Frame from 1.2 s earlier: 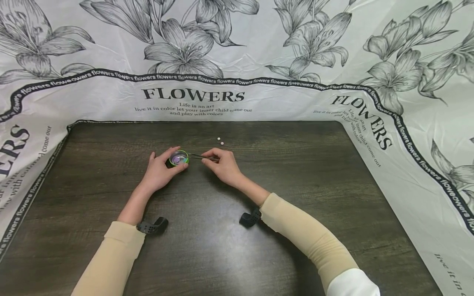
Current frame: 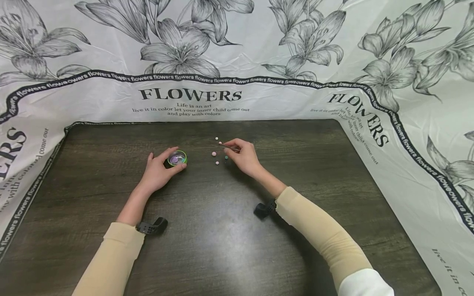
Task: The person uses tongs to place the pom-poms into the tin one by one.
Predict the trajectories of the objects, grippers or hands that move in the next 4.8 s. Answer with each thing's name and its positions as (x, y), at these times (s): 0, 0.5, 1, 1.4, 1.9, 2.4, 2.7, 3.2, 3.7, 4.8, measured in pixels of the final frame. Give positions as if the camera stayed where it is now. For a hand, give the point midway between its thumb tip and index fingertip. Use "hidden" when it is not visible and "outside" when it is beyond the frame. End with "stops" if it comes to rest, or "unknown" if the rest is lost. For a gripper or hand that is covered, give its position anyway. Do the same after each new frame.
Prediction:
metal tongs: (230, 146) (234, 144) (234, 143) (234, 143) (235, 143) (235, 142) (236, 142) (236, 135) (220, 142) (197, 158)
white pom-pom: (216, 138) (216, 138) (216, 138) (216, 138) (216, 138) (218, 138) (218, 137) (218, 128) (202, 137) (178, 156)
right hand: (222, 147) (228, 144) (230, 142) (230, 143) (230, 144) (231, 144) (232, 143) (232, 136) (219, 144) (195, 160)

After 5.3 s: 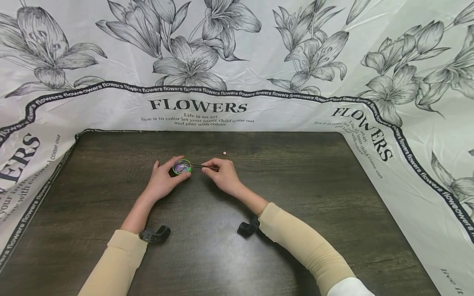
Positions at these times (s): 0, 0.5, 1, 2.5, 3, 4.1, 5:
metal tongs: (203, 166) (212, 163) (238, 153) (239, 158) (239, 159) (239, 158) (217, 157)
small peach pom-pom: (224, 152) (224, 152) (224, 152) (224, 152) (225, 153) (225, 152) (200, 152)
right hand: (199, 168) (206, 165) (233, 154) (238, 159) (238, 160) (239, 160) (217, 160)

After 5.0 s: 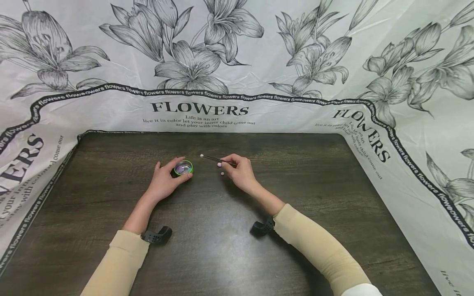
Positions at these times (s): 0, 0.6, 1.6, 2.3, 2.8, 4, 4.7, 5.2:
metal tongs: (218, 160) (210, 164) (205, 167) (213, 167) (229, 165) (248, 171) stops
small peach pom-pom: (201, 155) (192, 161) hidden hidden hidden hidden hidden hidden
right hand: (218, 163) (209, 166) (203, 169) (209, 169) (224, 165) (248, 173) stops

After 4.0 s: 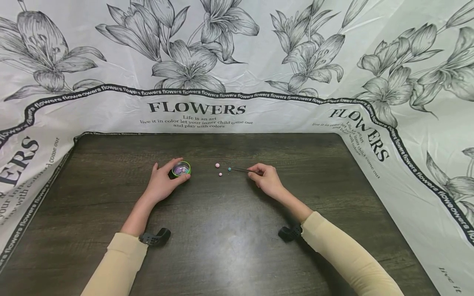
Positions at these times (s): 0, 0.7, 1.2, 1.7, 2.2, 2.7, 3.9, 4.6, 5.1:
metal tongs: (246, 171) (246, 171) (247, 170) (246, 168) (242, 163) (236, 161) (214, 164) (204, 167) (204, 167)
teal pom-pom: (230, 169) (230, 168) (230, 168) (229, 165) (226, 159) (219, 157) (196, 161) (186, 165) hidden
right hand: (246, 173) (246, 173) (246, 173) (245, 170) (242, 165) (235, 163) (213, 166) (202, 169) (202, 169)

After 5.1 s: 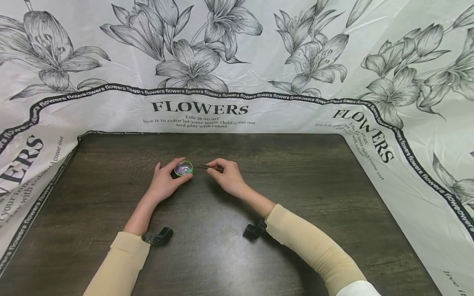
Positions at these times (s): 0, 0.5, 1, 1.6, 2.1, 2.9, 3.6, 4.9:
metal tongs: (207, 167) (211, 167) (222, 168) (233, 167) (236, 167) (237, 168) (237, 166) (216, 164)
large pink pom-pom: (220, 165) (220, 165) (220, 165) (220, 165) (220, 165) (220, 165) (220, 164) (197, 162)
right hand: (204, 169) (208, 169) (220, 169) (230, 170) (234, 169) (235, 170) (236, 169) (215, 167)

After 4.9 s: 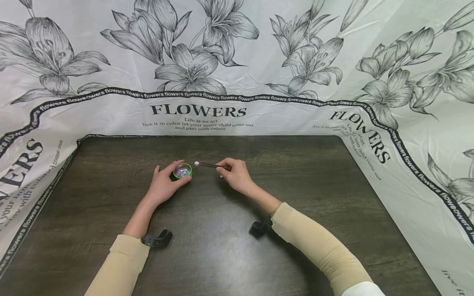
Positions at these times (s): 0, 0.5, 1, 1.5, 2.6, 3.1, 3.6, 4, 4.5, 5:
metal tongs: (215, 166) (208, 171) (204, 172) (204, 171) (227, 172) (239, 176) stops
right hand: (214, 168) (207, 173) (202, 174) (203, 173) (225, 174) (236, 179) stops

